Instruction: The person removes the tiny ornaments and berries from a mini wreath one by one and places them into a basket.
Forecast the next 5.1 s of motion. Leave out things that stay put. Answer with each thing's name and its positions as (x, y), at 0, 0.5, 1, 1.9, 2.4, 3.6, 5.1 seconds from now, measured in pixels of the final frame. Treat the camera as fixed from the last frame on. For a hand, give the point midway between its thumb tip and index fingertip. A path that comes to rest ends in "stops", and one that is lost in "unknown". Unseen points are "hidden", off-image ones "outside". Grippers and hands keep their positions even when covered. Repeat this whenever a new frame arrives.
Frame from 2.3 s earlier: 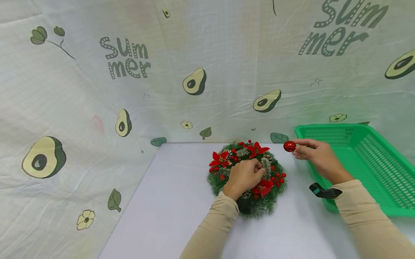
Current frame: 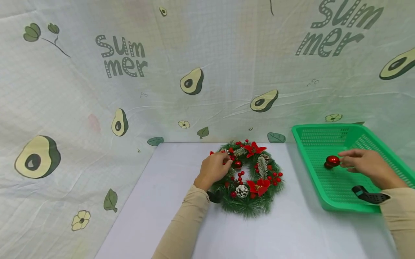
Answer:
shiny red ball ornament: (333, 160) (338, 173) (344, 187) stops
left hand: (234, 163) (230, 160) (229, 159) (230, 156) (231, 155) (236, 153) (242, 149)

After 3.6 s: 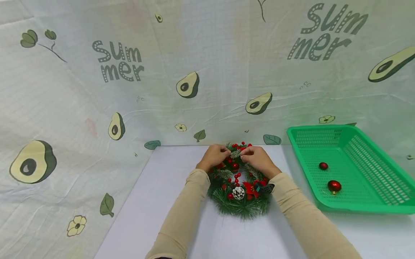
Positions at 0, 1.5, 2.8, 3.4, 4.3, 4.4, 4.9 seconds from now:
shiny red ball ornament: (235, 166) hidden (240, 163) (241, 161) (246, 161) stops
left hand: (232, 155) (238, 151) (239, 153) (242, 151) (245, 154) stops
right hand: (243, 157) (236, 166) (241, 159) (244, 156) stops

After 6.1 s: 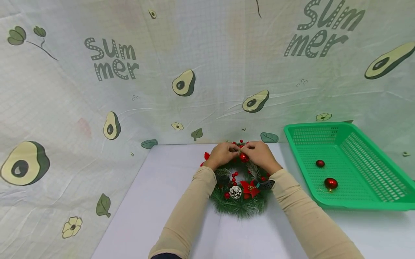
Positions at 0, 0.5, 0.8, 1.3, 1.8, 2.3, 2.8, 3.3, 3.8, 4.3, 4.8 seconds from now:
shiny red ball ornament: (243, 157) (244, 157) (243, 158) (244, 153) (247, 150) (248, 149) (250, 147) (253, 147) (256, 147) (263, 148) (272, 148)
left hand: (242, 153) (242, 153) (241, 153) (240, 153) (241, 153) (240, 153) (240, 152) (239, 152) (236, 152) (232, 151) (229, 154)
right hand: (244, 151) (244, 151) (243, 151) (246, 145) (249, 142) (250, 142) (254, 141) (255, 141) (258, 140) (265, 142) (272, 142)

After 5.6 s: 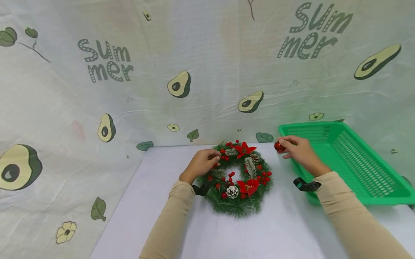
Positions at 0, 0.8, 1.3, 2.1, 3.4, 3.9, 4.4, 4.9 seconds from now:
shiny red ball ornament: (279, 146) (296, 148) (305, 150) (316, 155) (330, 166) (325, 168) (320, 170) (320, 170)
left hand: (222, 158) (221, 162) (222, 166) (223, 169) (227, 170) (225, 170) (221, 169) (222, 169)
right hand: (282, 140) (300, 142) (309, 145) (323, 152) (337, 163) unknown

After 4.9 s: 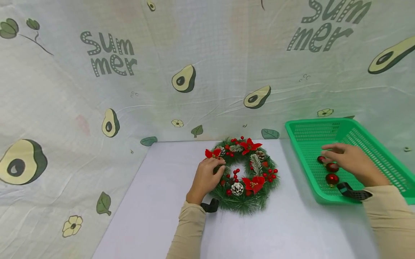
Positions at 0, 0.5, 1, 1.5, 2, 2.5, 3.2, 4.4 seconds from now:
left hand: (227, 167) (230, 169) (237, 168) (248, 164) (254, 166) (257, 162) (259, 166) (256, 166)
right hand: (325, 151) (303, 150) (283, 151) (271, 156) (270, 156) (270, 160) (268, 165) (270, 161)

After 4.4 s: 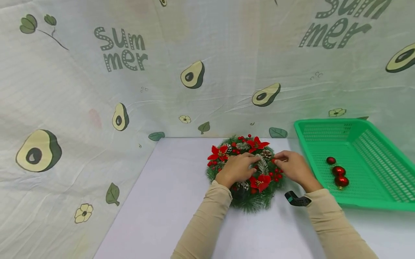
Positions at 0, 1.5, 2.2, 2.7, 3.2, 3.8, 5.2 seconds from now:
small red berry: (274, 160) (293, 150) (316, 147) (327, 148) (333, 149) (339, 156) hidden
left hand: (262, 165) (266, 161) (254, 169) (252, 172) (252, 174) (251, 179) (254, 184)
right hand: (277, 161) (295, 152) (318, 147) (330, 148) (337, 149) (345, 156) unknown

